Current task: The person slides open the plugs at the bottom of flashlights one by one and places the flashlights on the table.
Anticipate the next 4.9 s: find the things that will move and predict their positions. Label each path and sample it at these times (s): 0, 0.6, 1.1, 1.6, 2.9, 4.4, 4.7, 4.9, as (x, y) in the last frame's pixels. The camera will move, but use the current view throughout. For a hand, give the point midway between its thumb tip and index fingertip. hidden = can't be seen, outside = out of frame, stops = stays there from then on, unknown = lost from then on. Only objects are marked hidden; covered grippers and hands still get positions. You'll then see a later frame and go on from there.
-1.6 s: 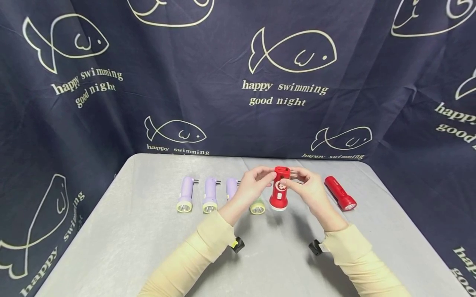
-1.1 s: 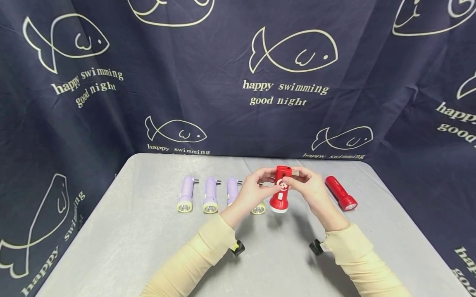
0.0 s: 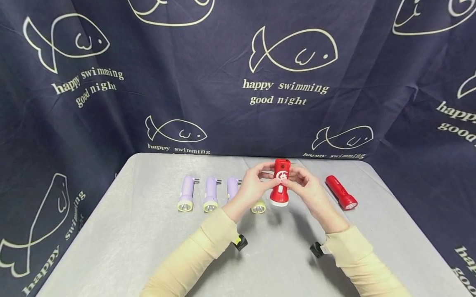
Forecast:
red flashlight with white logo and rim: (281, 182) (278, 175) (279, 172) (283, 169) (286, 175) (281, 188) stops
left hand: (284, 173) (280, 165) (280, 164) (283, 165) (288, 182) (285, 194) stops
right hand: (289, 177) (288, 180) (289, 180) (293, 176) (296, 180) (293, 191) stops

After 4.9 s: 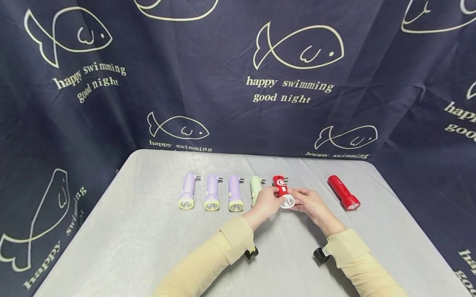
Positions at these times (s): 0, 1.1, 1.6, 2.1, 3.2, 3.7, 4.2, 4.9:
left hand: (287, 194) (286, 202) (286, 202) (288, 201) (304, 186) (308, 187) (309, 187) (312, 190)
right hand: (294, 192) (293, 195) (293, 195) (297, 194) (327, 178) (336, 177) (341, 179) (344, 185)

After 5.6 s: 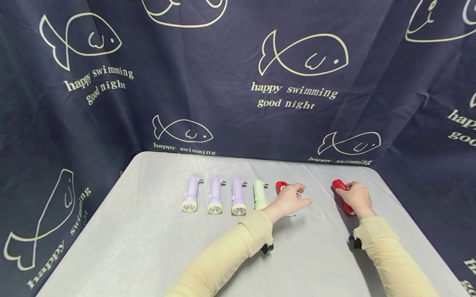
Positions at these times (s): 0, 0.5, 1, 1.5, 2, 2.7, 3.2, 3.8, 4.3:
plain red flashlight: (344, 197) (343, 194) (342, 192) (339, 190) (330, 188) (321, 187) (317, 188) (311, 186) (305, 188)
left hand: (315, 194) (316, 196) (318, 195) (321, 196) (323, 195) (324, 192) (322, 192) (314, 188) (309, 191)
right hand: (347, 190) (345, 186) (345, 183) (341, 181) (333, 178) (326, 177) (323, 178) (320, 173) (314, 177)

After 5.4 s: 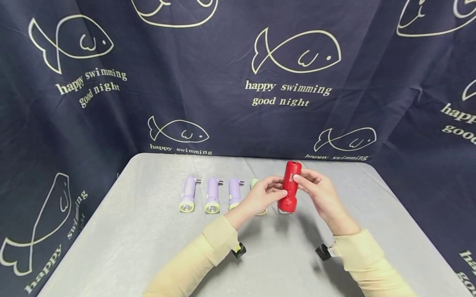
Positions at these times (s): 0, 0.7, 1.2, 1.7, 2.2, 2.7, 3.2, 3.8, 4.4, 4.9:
plain red flashlight: (290, 186) (278, 190) (277, 190) (276, 192) (274, 197) (274, 199) stops
left hand: (291, 187) (284, 185) (283, 185) (281, 188) (279, 193) (280, 195) (279, 193) (277, 186) stops
right hand: (299, 175) (287, 182) (286, 182) (285, 184) (283, 186) (281, 188) (282, 189) (280, 191) stops

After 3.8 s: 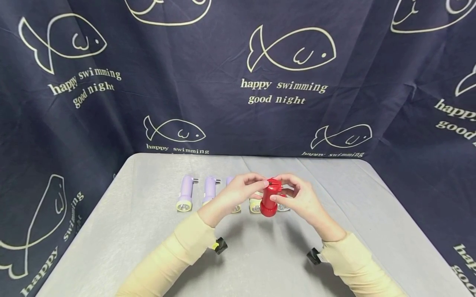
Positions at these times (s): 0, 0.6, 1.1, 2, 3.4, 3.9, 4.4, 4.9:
plain red flashlight: (271, 197) (272, 198) (274, 198) (275, 200) (283, 194) (286, 188) (290, 186) (291, 185)
left hand: (274, 184) (275, 184) (276, 186) (277, 190) (286, 181) (287, 184) (288, 188) (291, 188)
right hand: (277, 189) (277, 190) (278, 191) (278, 194) (288, 184) (295, 176) (300, 172) (302, 170)

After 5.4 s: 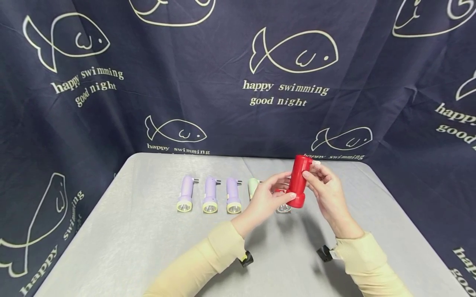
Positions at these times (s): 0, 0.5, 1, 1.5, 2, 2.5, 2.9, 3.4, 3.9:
plain red flashlight: (299, 181) (298, 175) (299, 176) (303, 176) (306, 178) (307, 182) (308, 188) (307, 192) (305, 194)
left hand: (299, 184) (299, 178) (302, 178) (305, 178) (310, 180) (315, 190) (316, 195) (316, 197) (313, 198)
right hand: (310, 170) (308, 171) (309, 173) (311, 173) (313, 174) (315, 178) (314, 183) (314, 188) (312, 191)

